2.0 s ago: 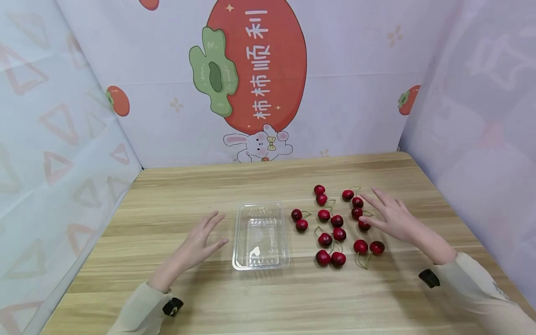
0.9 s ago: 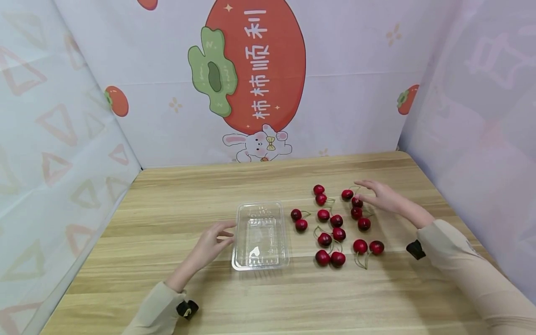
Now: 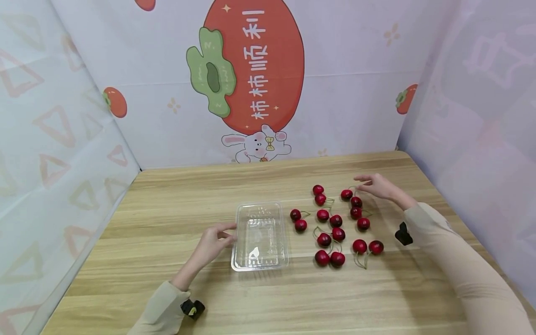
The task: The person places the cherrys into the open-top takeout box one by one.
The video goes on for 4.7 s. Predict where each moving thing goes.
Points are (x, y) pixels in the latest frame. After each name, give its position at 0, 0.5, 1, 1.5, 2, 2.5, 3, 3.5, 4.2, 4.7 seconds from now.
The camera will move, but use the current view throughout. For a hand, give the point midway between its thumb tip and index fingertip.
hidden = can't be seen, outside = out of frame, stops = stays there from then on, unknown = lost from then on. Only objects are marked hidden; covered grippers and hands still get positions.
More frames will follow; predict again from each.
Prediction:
pair of red cherries: (351, 198) (351, 198) (351, 198) (351, 199) (350, 198) (349, 194) (343, 191) (330, 191) (309, 198) (296, 203)
right hand: (358, 183) (360, 184) (359, 186) (361, 187) (361, 184) (362, 180) (356, 175) (343, 176) (322, 181) (309, 186)

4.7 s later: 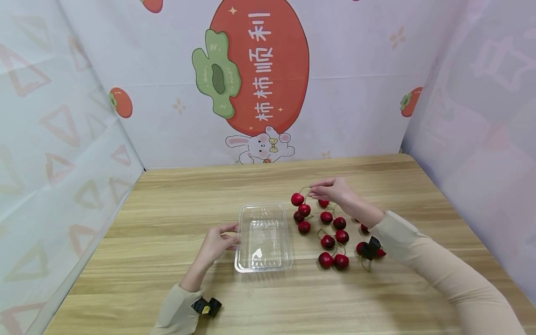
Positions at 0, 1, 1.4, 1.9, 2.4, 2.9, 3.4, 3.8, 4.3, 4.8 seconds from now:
pair of red cherries: (301, 205) (281, 212) (276, 216) (275, 217) (275, 220) (275, 220) (275, 222) stops
right hand: (313, 188) (292, 195) (288, 199) (286, 202) (285, 205) (284, 208) (284, 210) (284, 211) (291, 202) (305, 195)

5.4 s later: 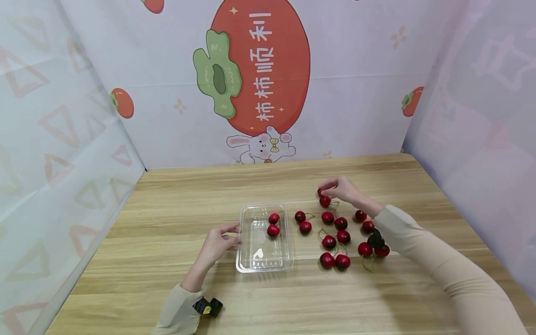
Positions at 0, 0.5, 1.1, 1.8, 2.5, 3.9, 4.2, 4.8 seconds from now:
pair of red cherries: (323, 197) (323, 197) (323, 197) (323, 197) (323, 197) (312, 191) (304, 193) (292, 198)
right hand: (322, 191) (330, 193) (335, 196) (336, 200) (336, 203) (325, 194) (318, 196) (306, 199)

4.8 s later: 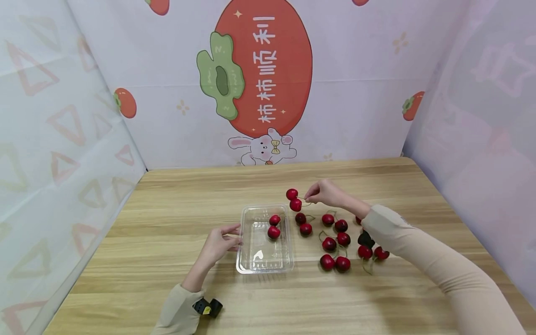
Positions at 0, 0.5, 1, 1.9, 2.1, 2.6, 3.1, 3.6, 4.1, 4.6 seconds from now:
pair of red cherries: (294, 199) (283, 204) (275, 209) (265, 216) (264, 217) (263, 220) (261, 221) (261, 223) stops
right hand: (307, 201) (296, 206) (288, 209) (277, 216) (276, 217) (273, 220) (271, 222) stops

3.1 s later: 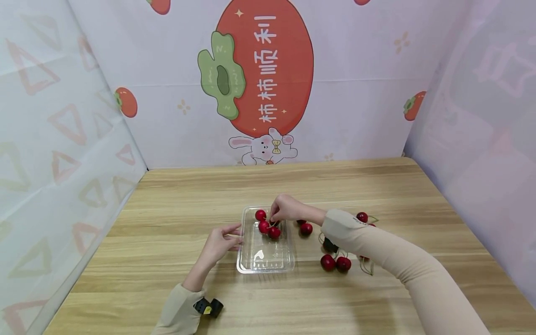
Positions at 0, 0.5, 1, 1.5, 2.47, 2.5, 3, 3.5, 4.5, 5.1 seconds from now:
right hand: (272, 222) (271, 223) (271, 224) (271, 223) (277, 213) (278, 213) (288, 209) (300, 209) (311, 213) (310, 215)

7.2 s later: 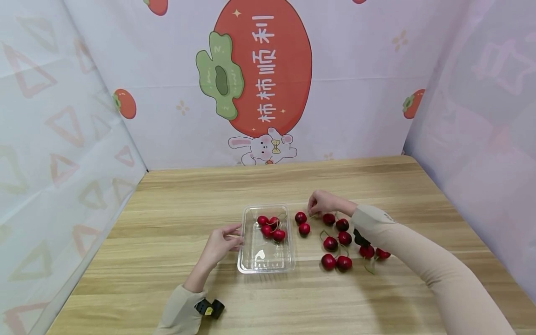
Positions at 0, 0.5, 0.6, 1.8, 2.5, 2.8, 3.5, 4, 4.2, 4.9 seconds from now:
pair of red cherries: (302, 223) (300, 220) (300, 219) (292, 205) (277, 209) (271, 212) (261, 217) (258, 220) stops
right hand: (311, 213) (310, 209) (310, 209) (301, 196) (286, 199) (280, 201) (270, 206) (265, 209) stops

